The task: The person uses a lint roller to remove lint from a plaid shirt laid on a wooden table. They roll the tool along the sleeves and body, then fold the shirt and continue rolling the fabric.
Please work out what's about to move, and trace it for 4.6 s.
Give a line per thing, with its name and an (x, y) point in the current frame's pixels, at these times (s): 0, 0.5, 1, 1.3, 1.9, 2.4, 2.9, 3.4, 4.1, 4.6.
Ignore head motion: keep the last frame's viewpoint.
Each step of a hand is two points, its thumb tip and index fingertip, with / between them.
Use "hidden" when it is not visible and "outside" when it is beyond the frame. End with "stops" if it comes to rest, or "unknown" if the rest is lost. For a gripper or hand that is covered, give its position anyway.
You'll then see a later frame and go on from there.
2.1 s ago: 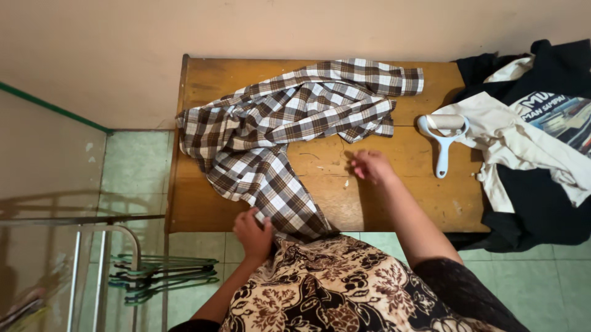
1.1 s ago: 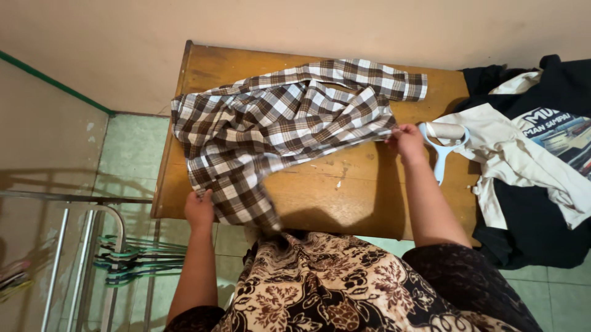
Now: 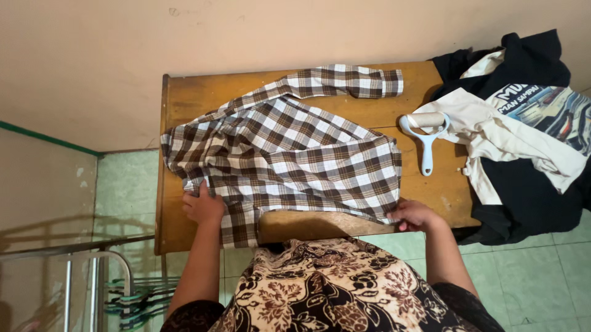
brown and white plaid shirt: (282, 157) (283, 153) (284, 149) (285, 145) (293, 135) (294, 148) (293, 145) (291, 143) (279, 145) (278, 147)
left hand: (218, 195)/(203, 182) (285, 181)/(262, 165) (288, 176)/(273, 155) (288, 170)/(273, 150) (216, 191)/(207, 179) (210, 204)/(198, 202) (201, 181)/(196, 183) (203, 173)/(187, 164) (283, 139)/(278, 138) (282, 139)/(274, 124)
right hand: (389, 214)/(393, 217) (315, 176)/(318, 161) (313, 161)/(320, 141) (317, 156)/(322, 136) (391, 166)/(398, 165) (399, 190)/(402, 191) (400, 154)/(404, 157) (395, 142)/(401, 141) (324, 120)/(336, 107) (327, 128)/(333, 110)

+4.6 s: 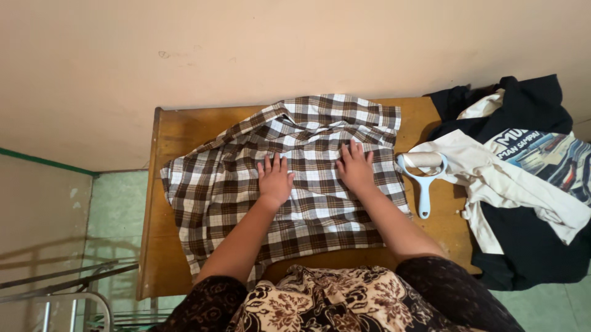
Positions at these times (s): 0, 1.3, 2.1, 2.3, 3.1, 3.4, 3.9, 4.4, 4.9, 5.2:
brown and white plaid shirt: (288, 181) (296, 188) (293, 181) (298, 181) (301, 186) (299, 185) (297, 179) (292, 169) stops
left hand: (292, 174)/(283, 158) (200, 207)/(184, 214) (196, 229)/(188, 239) (197, 235)/(194, 244) (197, 238)/(191, 248) (198, 237)/(190, 244) (256, 199)/(241, 185) (257, 184)/(239, 166) (255, 181)/(238, 164) (238, 209)/(221, 196)
right hand: (338, 162)/(344, 144) (404, 197)/(418, 195) (414, 214)/(420, 219) (419, 212)/(421, 215) (427, 232)/(428, 235) (421, 232)/(428, 235) (357, 198)/(367, 183) (346, 171)/(356, 155) (349, 171)/(359, 155) (378, 199)/(391, 183)

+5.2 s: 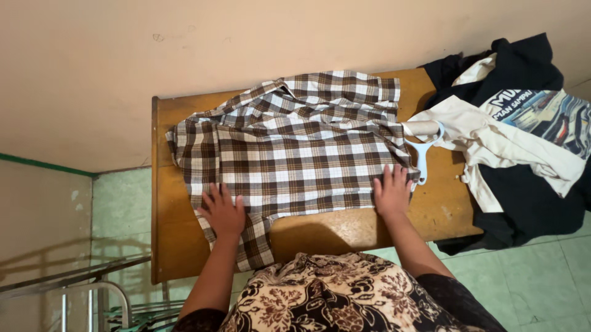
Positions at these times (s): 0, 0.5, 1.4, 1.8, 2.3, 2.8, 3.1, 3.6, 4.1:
left hand: (240, 196)/(223, 184) (219, 213)/(196, 209) (271, 191)/(255, 179) (305, 186)/(296, 163) (261, 190)/(246, 172) (304, 224)/(304, 220) (300, 222)/(300, 218) (297, 219)/(304, 213) (297, 215)/(298, 213)
right hand: (376, 180)/(388, 165) (400, 199)/(419, 197) (345, 183)/(349, 169) (310, 189)/(316, 160) (366, 182)/(371, 167) (362, 211)/(364, 209) (358, 217)/(361, 213) (352, 210)/(356, 208) (356, 206)/(358, 202)

